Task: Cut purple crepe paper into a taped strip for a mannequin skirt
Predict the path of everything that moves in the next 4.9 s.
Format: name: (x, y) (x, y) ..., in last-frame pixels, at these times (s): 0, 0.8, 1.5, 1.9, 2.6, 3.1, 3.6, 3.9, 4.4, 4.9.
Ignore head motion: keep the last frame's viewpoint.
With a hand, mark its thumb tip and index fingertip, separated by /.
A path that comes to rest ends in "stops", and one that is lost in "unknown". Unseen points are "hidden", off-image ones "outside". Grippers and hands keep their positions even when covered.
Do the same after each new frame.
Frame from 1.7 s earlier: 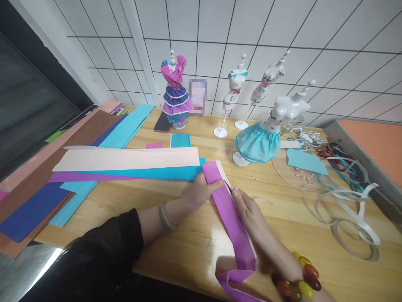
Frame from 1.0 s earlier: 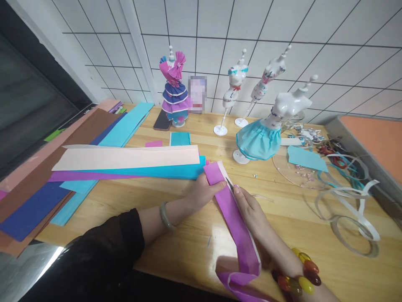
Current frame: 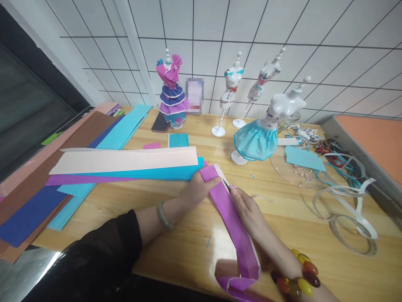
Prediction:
purple crepe paper strip: (242, 245) (244, 250) (244, 250) (246, 251) (248, 253) (249, 252) (251, 255) (252, 257) stops

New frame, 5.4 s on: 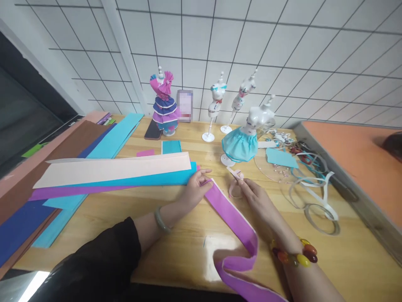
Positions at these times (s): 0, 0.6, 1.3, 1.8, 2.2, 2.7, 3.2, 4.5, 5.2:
purple crepe paper strip: (249, 242) (276, 297) outside outside outside (272, 235) (266, 245) (269, 240) (279, 249)
black and yellow thread snips: (237, 179) (249, 188) hidden hidden hidden (263, 197) stops
thin pale pink paper offcut: (235, 183) (255, 187) stops
left hand: (216, 182)/(212, 172) (234, 190)/(230, 171) (372, 293)/(346, 253) (351, 278)/(334, 245) (302, 268)/(293, 239) (217, 244)/(218, 231) (208, 243)/(212, 231) (214, 217)/(209, 214) (212, 220)/(211, 215)
right hand: (241, 181)/(238, 190) (254, 200)/(246, 192) (387, 146)/(378, 151) unknown

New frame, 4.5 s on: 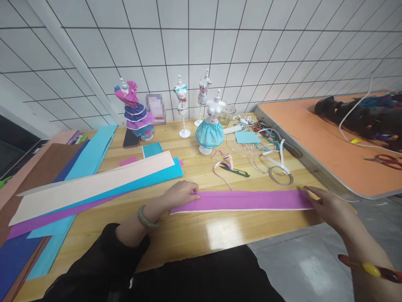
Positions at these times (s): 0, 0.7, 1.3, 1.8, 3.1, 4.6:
purple crepe paper strip: (242, 200) (238, 199) (207, 167) stops
thin pale pink paper offcut: (220, 164) (220, 164) (212, 162) (194, 185) (193, 179) (199, 187)
left hand: (200, 198)/(196, 198) (199, 201)/(198, 198) (201, 198)/(199, 196) (199, 178)/(206, 168) (188, 167)/(190, 170) (203, 189)/(201, 193)
right hand: (308, 199)/(304, 191) (247, 201)/(242, 192) (209, 172)/(207, 173) (201, 216)/(197, 219) (210, 194)/(211, 199) (205, 194)/(205, 198)

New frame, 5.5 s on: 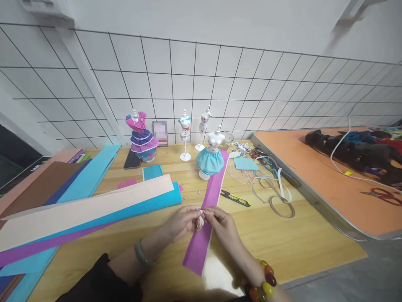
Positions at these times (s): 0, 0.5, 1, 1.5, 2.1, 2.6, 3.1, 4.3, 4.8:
purple crepe paper strip: (210, 205) (210, 205) (210, 205) (210, 205) (215, 192) (217, 189) (229, 193) outside (299, 273)
thin pale pink paper offcut: (200, 218) (202, 208) (205, 206) (237, 197) hidden hidden hidden hidden hidden
left hand: (202, 213)/(203, 219) (202, 212)/(205, 210) (201, 212)/(210, 207) (206, 217)/(207, 204) (208, 238)/(207, 209) (210, 244)/(208, 211) (211, 245)/(205, 217) (280, 264)/(269, 248) (241, 245)/(235, 238)
right hand: (205, 212)/(201, 218) (205, 213)/(199, 212) (208, 213)/(204, 208) (240, 196)/(236, 195) unknown

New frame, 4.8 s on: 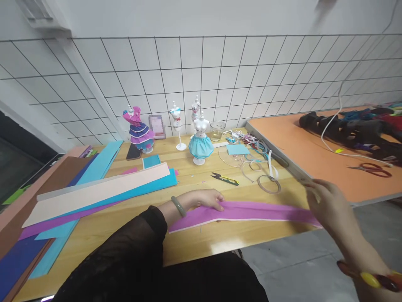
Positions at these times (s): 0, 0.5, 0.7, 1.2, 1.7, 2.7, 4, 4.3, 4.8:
purple crepe paper strip: (248, 211) (239, 210) (236, 201) (238, 197) (240, 197) (249, 193) (237, 198) (245, 192) (250, 190)
mini mannequin with turquoise skirt: (200, 138) (200, 138) (200, 138) (200, 138) (200, 138) (201, 138) (189, 147) (191, 152) (199, 170)
left hand: (225, 213)/(220, 209) (215, 210)/(217, 208) (199, 207)/(202, 205) (186, 202)/(189, 203) (186, 200)/(186, 201) (203, 139)/(200, 133) (193, 145)/(191, 141) (196, 151)/(194, 149) (206, 168)/(203, 167)
right hand: (302, 192)/(299, 188) (223, 202)/(221, 202) (230, 199)/(233, 202) (221, 195)/(221, 192) (190, 194)/(193, 197) (190, 191)/(187, 193) (195, 186)/(196, 188) (209, 171)/(210, 173) (210, 168)/(214, 171)

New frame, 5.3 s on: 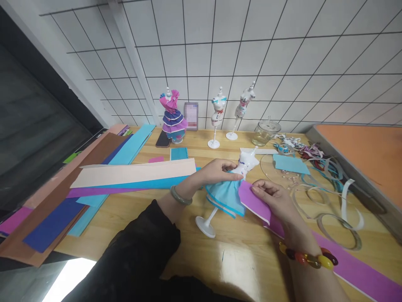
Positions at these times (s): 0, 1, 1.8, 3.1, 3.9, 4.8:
purple crepe paper strip: (320, 245) (291, 246) stops
mini mannequin with turquoise skirt: (232, 182) (228, 152) (227, 154) (223, 155) stops
thin roll of double-sided tape: (339, 232) (339, 232) (352, 236) (305, 215) (314, 206) (294, 208)
left hand: (243, 179)/(242, 175) (230, 153)/(229, 146) (226, 156)/(230, 137) (278, 215)/(278, 204) (268, 189)/(277, 218) (274, 203)/(269, 210)
right hand: (250, 190)/(251, 193) (268, 196)/(264, 199) (338, 233)/(337, 236) (281, 220)/(283, 222) (287, 217)/(286, 214) (305, 206)/(297, 194)

